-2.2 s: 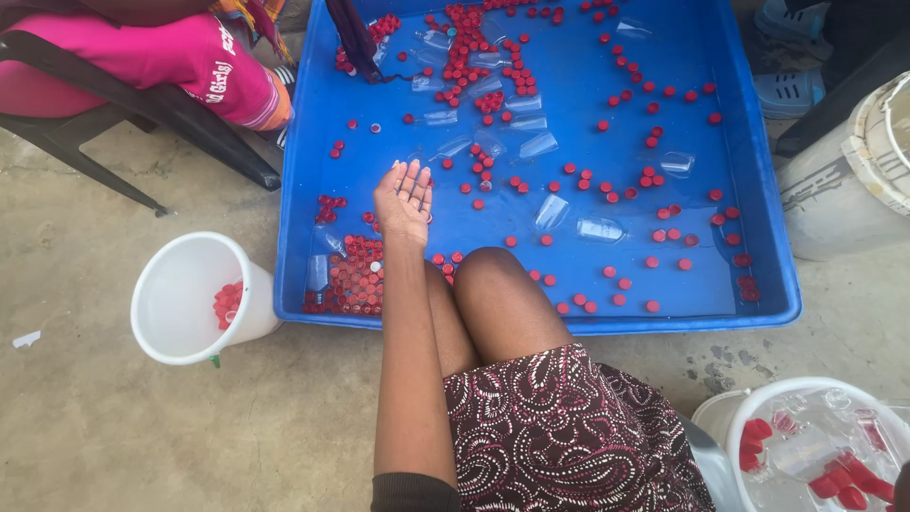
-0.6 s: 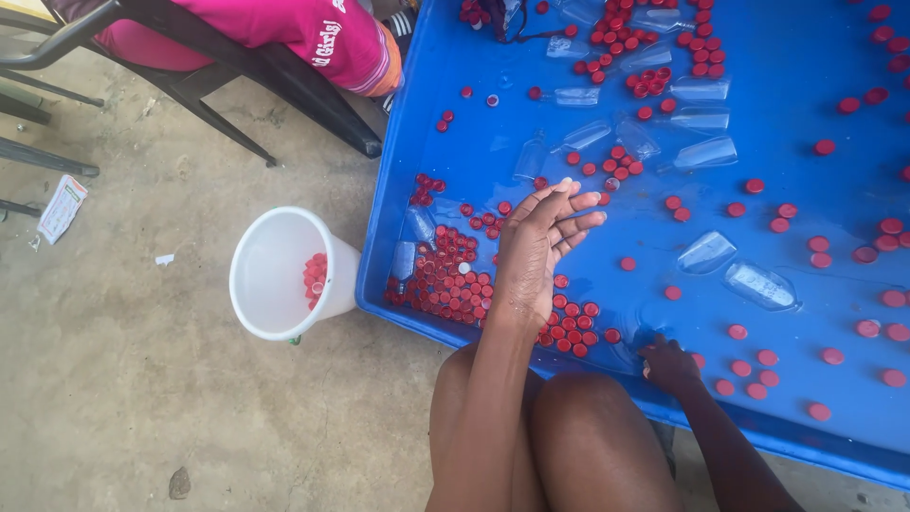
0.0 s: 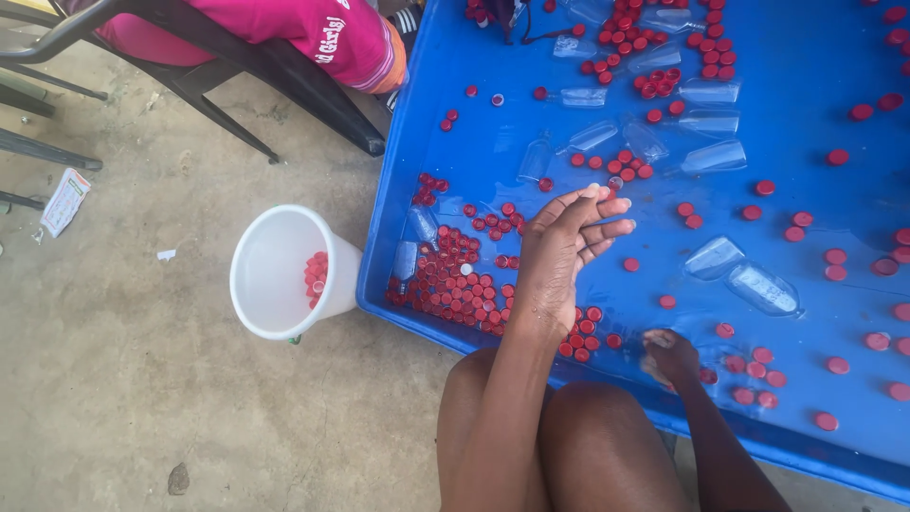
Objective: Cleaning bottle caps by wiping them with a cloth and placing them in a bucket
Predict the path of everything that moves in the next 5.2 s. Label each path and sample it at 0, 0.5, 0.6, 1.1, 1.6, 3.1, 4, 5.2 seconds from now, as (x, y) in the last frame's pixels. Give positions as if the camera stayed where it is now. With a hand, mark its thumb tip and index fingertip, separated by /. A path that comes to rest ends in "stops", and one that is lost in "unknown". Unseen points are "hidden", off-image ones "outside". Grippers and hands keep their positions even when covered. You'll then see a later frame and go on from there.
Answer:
crumpled grey-white cloth: (655, 353) (704, 357) (705, 358) (665, 320) (665, 332) (636, 347) (693, 274) (678, 280)
red bottle cap: hidden hidden hidden hidden hidden (615, 277) (636, 254) (638, 260)
left hand: (598, 192)/(608, 188) (597, 193)/(610, 188) (601, 193)/(614, 188) (607, 195)/(622, 190) (609, 195)/(626, 192) (607, 253)/(617, 267) (639, 242)/(626, 234) (661, 256)/(648, 242)
right hand: (647, 337)/(652, 329) (696, 335)/(714, 338) (704, 337)/(716, 338) (667, 319)/(672, 308) (662, 338)/(674, 332) (611, 334)/(608, 332) (694, 212)/(704, 233) (677, 228)/(670, 254)

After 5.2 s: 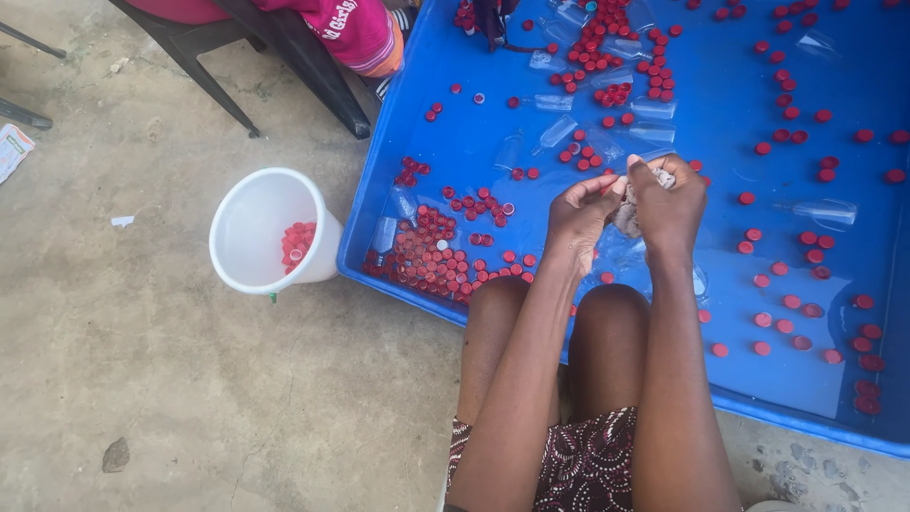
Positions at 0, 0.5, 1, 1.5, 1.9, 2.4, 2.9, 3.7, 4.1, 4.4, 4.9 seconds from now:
crumpled grey-white cloth: (640, 198) (674, 184) (651, 177) (650, 175) (661, 174) (613, 189) (619, 198) (671, 309) (645, 284) (628, 269) (659, 183)
red bottle cap: (611, 186) (640, 188) (612, 171) (614, 181) (619, 181) (592, 164) (631, 241) (664, 308) (633, 279) (614, 261) (636, 166)
left hand: (629, 180)/(618, 177) (637, 184)/(627, 163) (610, 160)/(609, 159) (612, 164)/(619, 165) (615, 167)/(617, 161) (601, 167)/(589, 160) (606, 173)/(582, 164) (610, 144)/(604, 149) (620, 142)/(617, 150) (626, 153)/(618, 151) (618, 168)/(626, 171)
right hand: (640, 159)/(635, 177) (663, 158)/(659, 171) (637, 151)/(638, 164) (633, 147)/(639, 163) (643, 159)/(649, 166) (588, 190)/(594, 151) (597, 203)/(603, 187) (666, 314)/(665, 303) (647, 309)/(652, 303) (611, 267)/(622, 254) (624, 182)/(640, 154)

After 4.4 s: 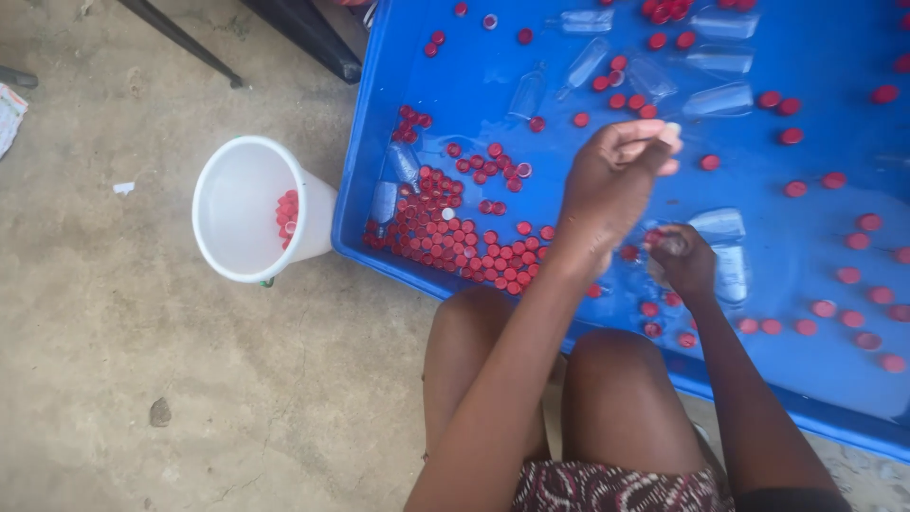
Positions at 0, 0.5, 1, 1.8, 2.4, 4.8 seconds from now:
crumpled grey-white cloth: (668, 249) (725, 191) (683, 169) (744, 158) (767, 166) hidden
red bottle cap: (651, 239) (690, 155) (676, 139) (680, 169) (682, 186) hidden
left hand: (676, 138)/(665, 128) (663, 154)/(675, 154) (688, 144)/(676, 105) (693, 175)/(703, 162) (684, 167)/(701, 152) (605, 139)/(600, 131)
right hand: (647, 246)/(662, 229) (669, 189)/(699, 144) (707, 115)/(669, 127) (746, 102)/(736, 148) (758, 130)/(747, 163) outside

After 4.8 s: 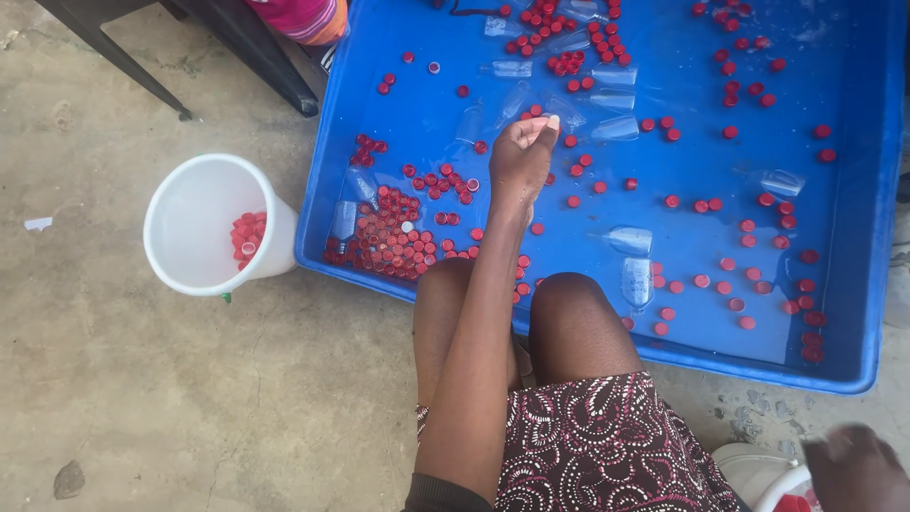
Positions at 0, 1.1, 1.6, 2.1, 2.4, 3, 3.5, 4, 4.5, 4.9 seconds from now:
crumpled grey-white cloth: hidden hidden hidden hidden (631, 158) (635, 137) (631, 114) (670, 117) (636, 123) (630, 124)
red bottle cap: hidden hidden hidden (607, 256) (606, 151) (621, 108) (595, 124) (626, 138) (599, 126) (600, 131)
left hand: (555, 119)/(548, 120) (565, 114)/(559, 120) (587, 123)/(577, 125) (593, 123)/(584, 127) (599, 125)/(608, 160) (613, 99)/(616, 88) (587, 106)/(599, 115) (615, 116)/(631, 133) (591, 108)/(597, 113) (595, 113)/(605, 117)
right hand: (799, 426)/(812, 451) (648, 331)/(657, 322) (613, 327)/(621, 324) (604, 262)/(625, 259) (609, 164)/(599, 140) (660, 93)/(635, 96) (617, 100)/(638, 89) (682, 86)/(682, 105) (600, 136)/(634, 110) (596, 122)/(619, 113)

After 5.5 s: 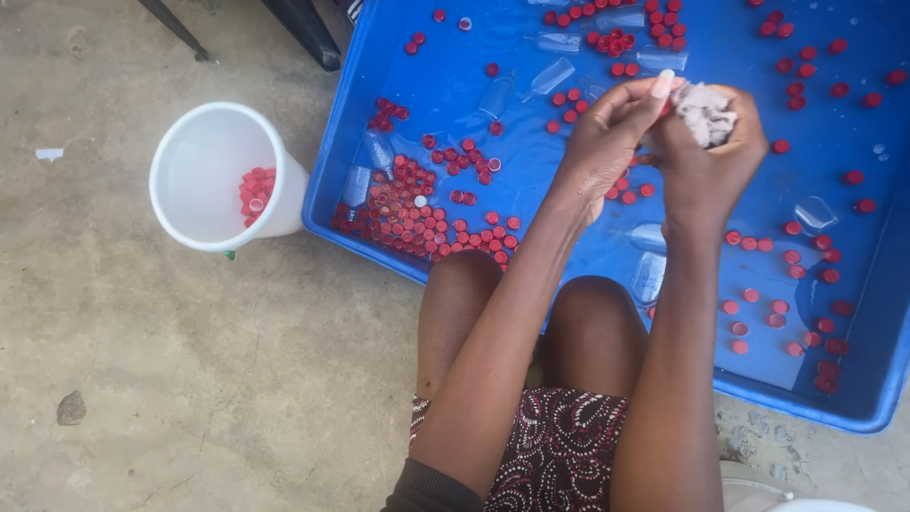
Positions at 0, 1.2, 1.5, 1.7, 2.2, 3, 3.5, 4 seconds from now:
crumpled grey-white cloth: (704, 114) (703, 119) (709, 129) (749, 121) (743, 107) (732, 119) (722, 125) (683, 138)
red bottle cap: (668, 105) (660, 118) (645, 109) (648, 124) (653, 138) (661, 161) (663, 139) (644, 127)
left hand: (664, 93)/(675, 87) (659, 106)/(658, 102) (639, 95)/(645, 97) (650, 108)/(648, 100) (690, 127)/(694, 152) (680, 123)/(683, 139) (667, 121)/(665, 108) (646, 103)/(639, 115)
right hand: (658, 108)/(684, 100) (655, 105)/(696, 102) (684, 122)/(720, 97) (736, 98)/(761, 98) (731, 77)/(730, 115) (711, 96)/(714, 133) (704, 90)/(707, 119) (666, 102)/(673, 116)

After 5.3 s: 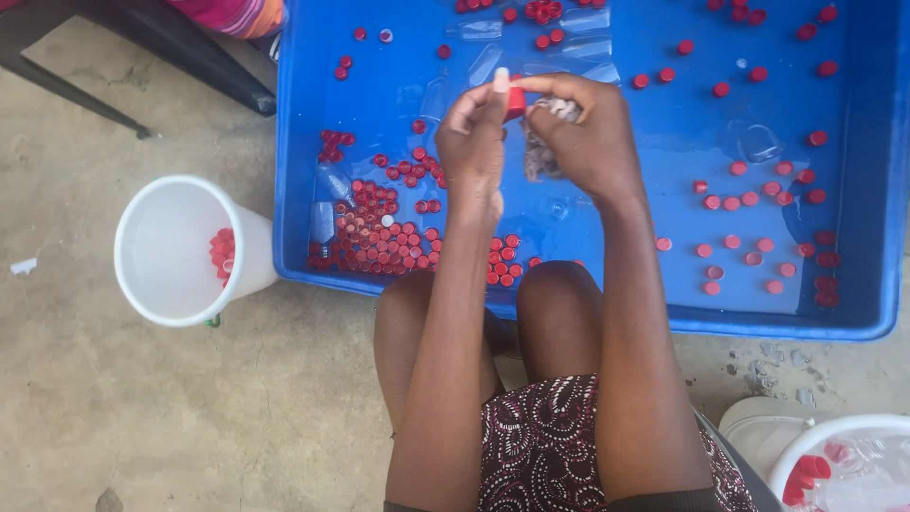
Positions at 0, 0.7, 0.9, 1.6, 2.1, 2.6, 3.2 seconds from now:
crumpled grey-white cloth: (547, 131) (551, 141) (550, 145) (610, 267) hidden hidden (586, 227)
red bottle cap: (513, 102) (527, 104) (517, 112) (594, 257) hidden hidden (571, 207)
left hand: (506, 78)/(513, 86) (512, 88)/(530, 86) (505, 98)/(524, 82) (483, 95)/(494, 82) (500, 89)/(513, 85) (501, 87)/(512, 86) (516, 92)/(517, 84)
right hand: (534, 114)/(512, 84) (523, 110)/(528, 111) (526, 111)/(524, 115) (595, 257)/(597, 257) (599, 251)/(598, 254) (594, 247)/(600, 258) (580, 209)/(581, 200)

